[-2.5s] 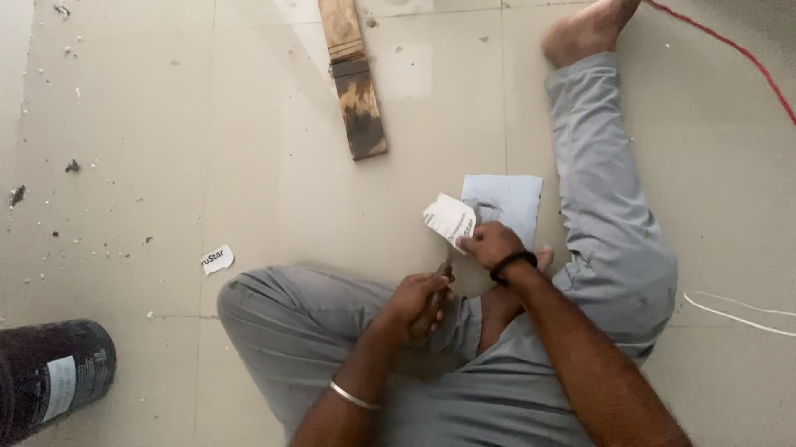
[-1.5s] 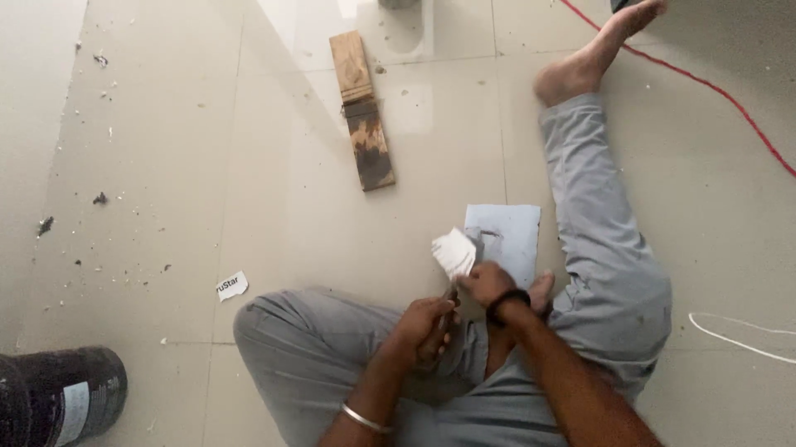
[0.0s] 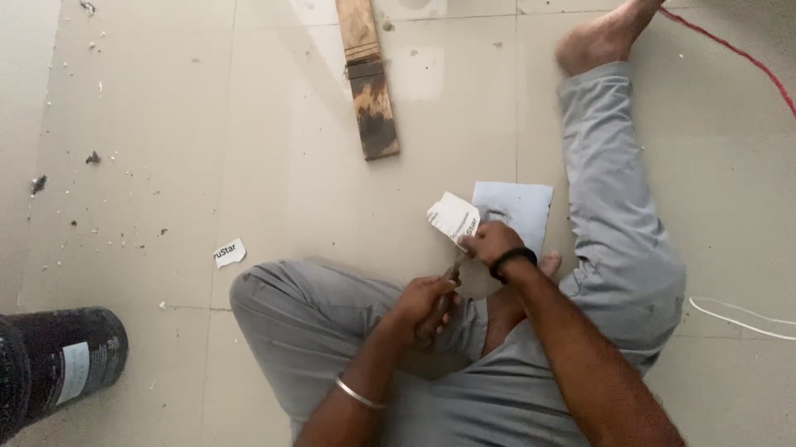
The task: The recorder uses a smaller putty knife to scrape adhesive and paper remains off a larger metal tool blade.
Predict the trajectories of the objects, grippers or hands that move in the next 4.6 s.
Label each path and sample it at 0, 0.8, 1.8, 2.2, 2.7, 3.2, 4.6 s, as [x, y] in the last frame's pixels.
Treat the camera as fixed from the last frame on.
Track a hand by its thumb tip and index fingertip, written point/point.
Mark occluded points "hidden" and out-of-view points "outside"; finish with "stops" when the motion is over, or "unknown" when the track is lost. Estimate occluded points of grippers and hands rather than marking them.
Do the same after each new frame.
small smudged white sandpaper piece: [454, 220] [465, 220] [476, 229] [482, 266] [481, 267] [478, 280] [485, 269]
right hand: [463, 244]/[469, 254] [465, 244]/[475, 258] [468, 249]/[470, 261] [502, 265]/[514, 227] [485, 274]/[513, 232] [497, 296]/[501, 266] [476, 245]/[484, 256]

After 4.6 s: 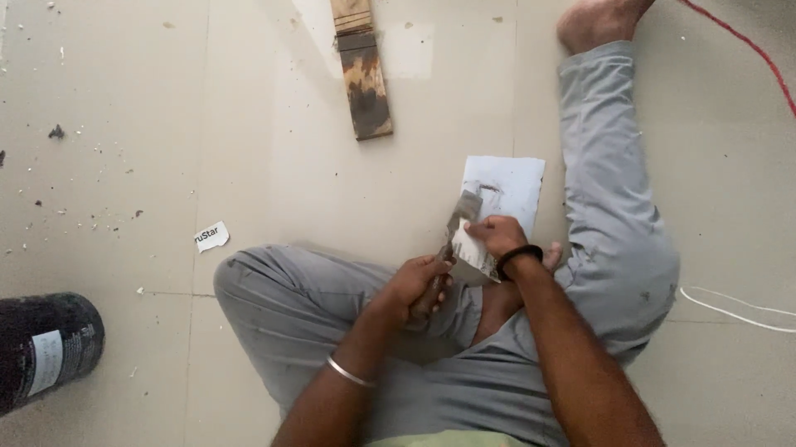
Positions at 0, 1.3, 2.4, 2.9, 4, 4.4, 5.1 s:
left hand: [448, 264]/[451, 269] [447, 266]/[450, 274] [448, 270]/[448, 278] [450, 272]/[451, 272] [442, 270]/[446, 279] [443, 280]/[446, 287] [445, 281]/[451, 280]
right hand: [466, 226]/[473, 238] [463, 226]/[472, 244] [455, 234]/[470, 251] [462, 223]/[479, 236] [451, 232]/[471, 246] [456, 225]/[471, 240] [448, 221]/[463, 235]

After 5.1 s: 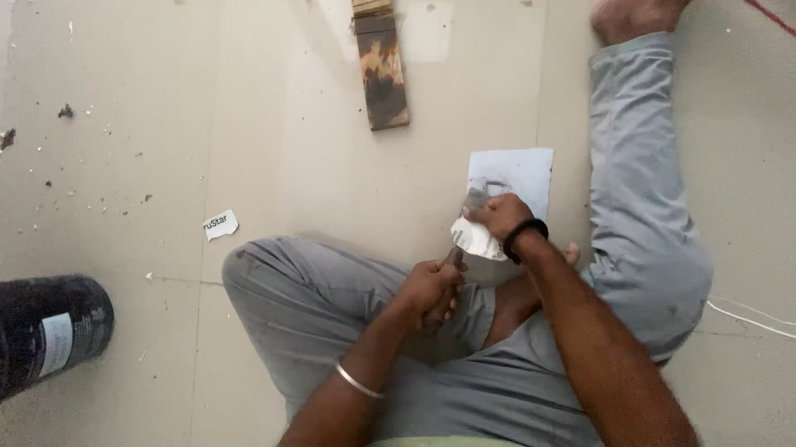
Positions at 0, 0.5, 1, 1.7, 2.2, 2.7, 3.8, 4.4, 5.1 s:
small smudged white sandpaper piece: [478, 238] [480, 245] [480, 235] [474, 250] [478, 242] [485, 235] [483, 260] [485, 255] [482, 264]
right hand: [465, 212]/[480, 228] [465, 224]/[486, 216] [466, 211]/[478, 223] [459, 224]/[466, 220] [463, 219]/[480, 231] [474, 208]/[484, 220] [468, 231]/[481, 249] [473, 226]/[484, 243] [468, 235]/[479, 254]

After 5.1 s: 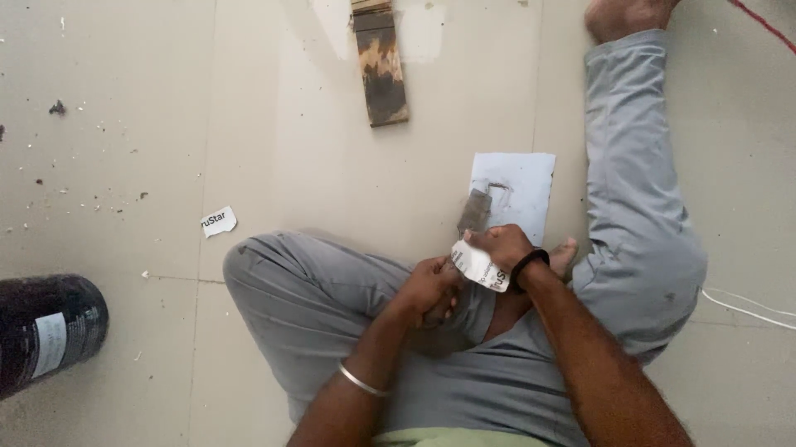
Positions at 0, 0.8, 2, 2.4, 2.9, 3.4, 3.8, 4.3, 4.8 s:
small smudged white sandpaper piece: [480, 264] [488, 253] [479, 265] [478, 254] [476, 270] [483, 247] [521, 234] [484, 259] [482, 248]
right hand: [465, 235]/[476, 255] [476, 226]/[488, 244] [464, 236]/[480, 251] [467, 222]/[475, 238] [460, 235]/[476, 254] [476, 212]/[492, 233] [507, 196]/[506, 215] [463, 230]/[487, 247] [466, 217]/[486, 231]

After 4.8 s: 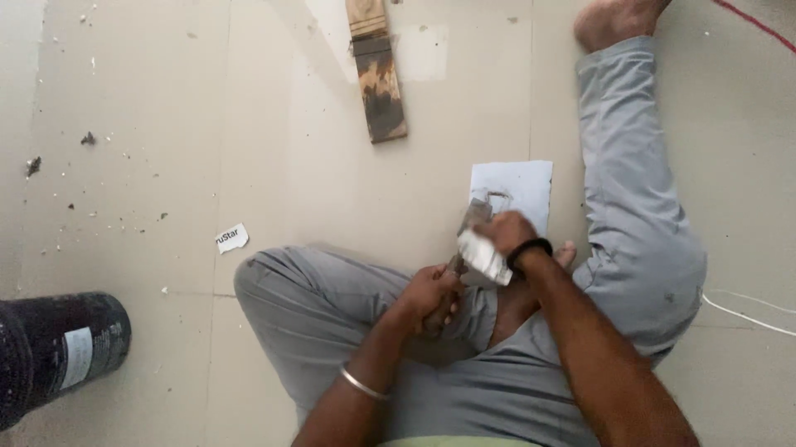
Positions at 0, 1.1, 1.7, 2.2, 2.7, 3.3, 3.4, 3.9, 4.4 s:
wooden-handled metal putty knife: [458, 263] [405, 257] [412, 260] [402, 252] [393, 262] [388, 254] [387, 253] [383, 246] [383, 246]
small smudged white sandpaper piece: [484, 256] [427, 160] stops
large pale blue sandpaper sheet: [510, 205] [506, 201] [501, 195] [508, 159] [534, 178] [456, 255] [454, 255] [462, 269] [466, 242]
left hand: [461, 283]/[462, 284] [413, 284]/[418, 269] [418, 276]/[425, 277] [411, 301]/[384, 262] [391, 305]/[368, 271] [412, 249]/[414, 239] [408, 255]/[411, 242] [407, 259]/[396, 238] [411, 248]/[423, 245]
right hand: [472, 227]/[492, 241] [508, 203]/[565, 167] [506, 202]/[549, 179] [513, 183]/[517, 169] [548, 185]/[540, 165] [472, 237]/[470, 202] [477, 230]/[472, 201] [470, 236]/[460, 214] [491, 218]/[489, 208]

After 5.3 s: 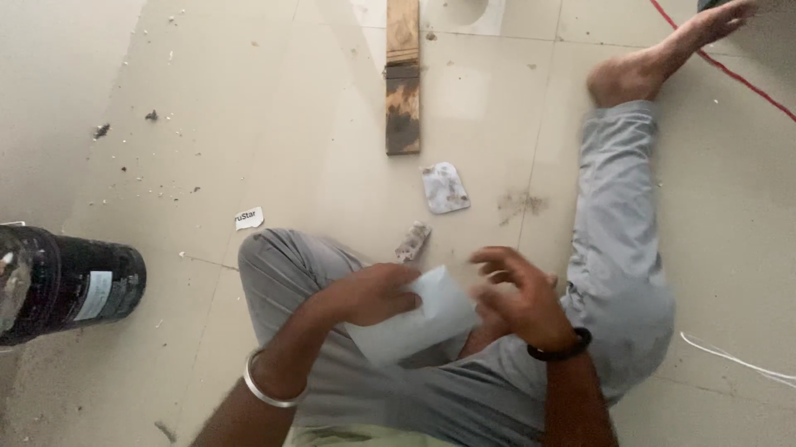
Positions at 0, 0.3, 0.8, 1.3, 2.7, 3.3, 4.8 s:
large pale blue sandpaper sheet: [414, 315] [427, 320] [423, 352] [421, 337] [425, 347] [423, 338] [427, 327]
left hand: [416, 300]/[416, 288] [426, 288]/[423, 286] [432, 299]/[432, 312] [434, 312]/[428, 302] [435, 321]/[439, 325] [436, 304]/[434, 308] [440, 296]/[439, 303]
right hand: [484, 272]/[482, 251] [449, 296]/[448, 290] [442, 308]/[447, 308] [441, 311]/[443, 306] [438, 320]/[449, 320] [443, 305]/[442, 303] [449, 308]/[450, 285]

